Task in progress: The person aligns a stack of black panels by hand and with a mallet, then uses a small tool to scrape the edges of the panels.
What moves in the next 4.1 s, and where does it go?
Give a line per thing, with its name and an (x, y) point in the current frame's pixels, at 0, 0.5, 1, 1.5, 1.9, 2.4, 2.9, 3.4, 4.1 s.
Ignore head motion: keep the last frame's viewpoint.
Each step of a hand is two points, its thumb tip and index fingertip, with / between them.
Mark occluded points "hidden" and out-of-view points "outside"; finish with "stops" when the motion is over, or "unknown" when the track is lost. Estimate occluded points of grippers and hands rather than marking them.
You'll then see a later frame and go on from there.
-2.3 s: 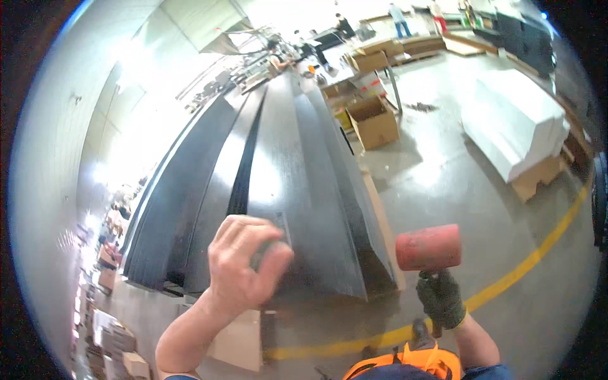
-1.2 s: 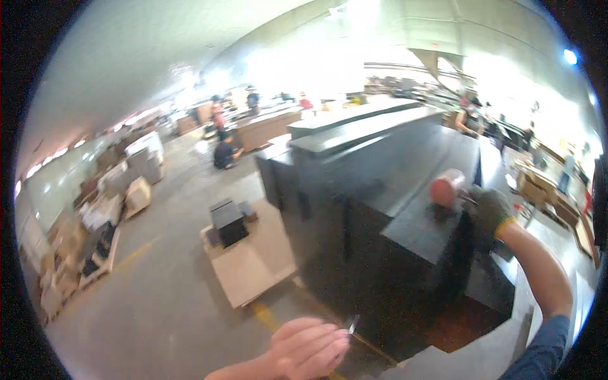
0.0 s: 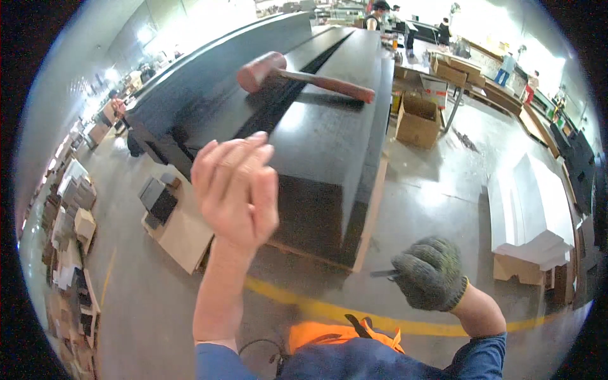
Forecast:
small flat metal scraper: (386, 274) (375, 274) (392, 242) (362, 255) (364, 256) (367, 247) (369, 242) (376, 235) (376, 235)
left hand: (269, 169)/(268, 155) (289, 152)/(293, 150) (285, 199)/(250, 176) (310, 235)/(299, 225) (312, 235)/(304, 227) (313, 235)/(301, 226) (313, 235)/(298, 221) (295, 202)/(286, 191) (308, 204)/(295, 192)
right hand: (396, 279)/(393, 265) (384, 279)/(382, 273) (384, 261)/(379, 251) (356, 269)/(356, 251) (354, 267)/(355, 248) (358, 260)/(355, 252) (366, 258)/(363, 245) (363, 252)/(361, 224) (358, 253)/(355, 230)

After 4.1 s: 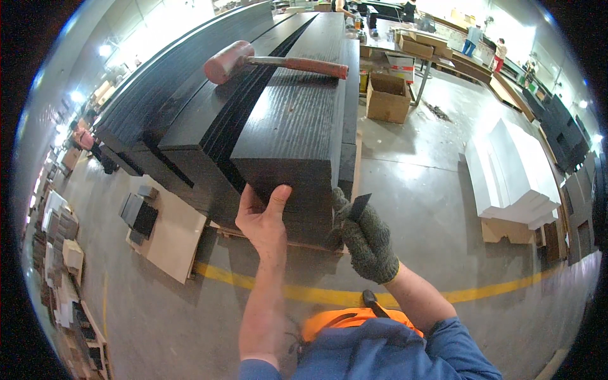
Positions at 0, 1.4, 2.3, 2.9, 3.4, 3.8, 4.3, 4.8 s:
small flat metal scraper: (359, 207) (362, 198) (363, 193) (351, 202) (358, 180) (342, 209) (363, 214) (352, 233)
left hand: (284, 185)/(268, 175) (266, 171)/(252, 155) (287, 179)/(255, 154) (292, 180)/(259, 155) (237, 147)/(234, 133) (242, 140)/(235, 121) (332, 203)/(312, 154) (332, 204)/(312, 156)
right hand: (343, 228)/(337, 205) (340, 218)/(340, 200) (351, 207)/(342, 195) (336, 224)/(339, 199) (340, 194)/(336, 174) (359, 219)/(355, 210) (375, 223)/(374, 212) (358, 247)/(349, 235)

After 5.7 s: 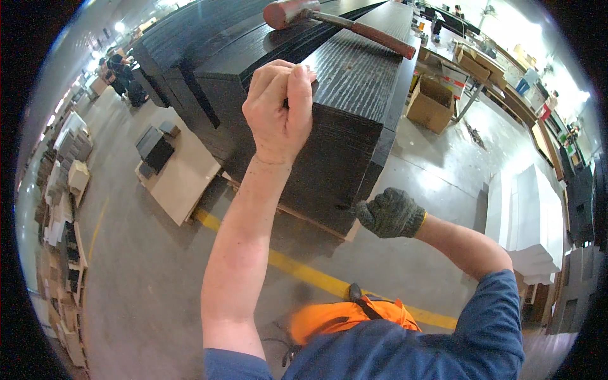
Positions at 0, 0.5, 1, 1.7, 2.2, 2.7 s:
small flat metal scraper: (353, 210) (386, 154) (367, 203) (353, 213) (386, 171) hidden
left hand: (297, 71)/(310, 73) (299, 72)/(315, 73) (304, 73)/(320, 73) (304, 75)/(317, 77) (301, 75)/(317, 78) (303, 84)/(311, 91)
right hand: (369, 215)/(366, 210) (399, 174)/(391, 166) (409, 165)/(410, 154) (373, 224)/(371, 215) (400, 183)/(393, 169) (403, 95)/(390, 73)

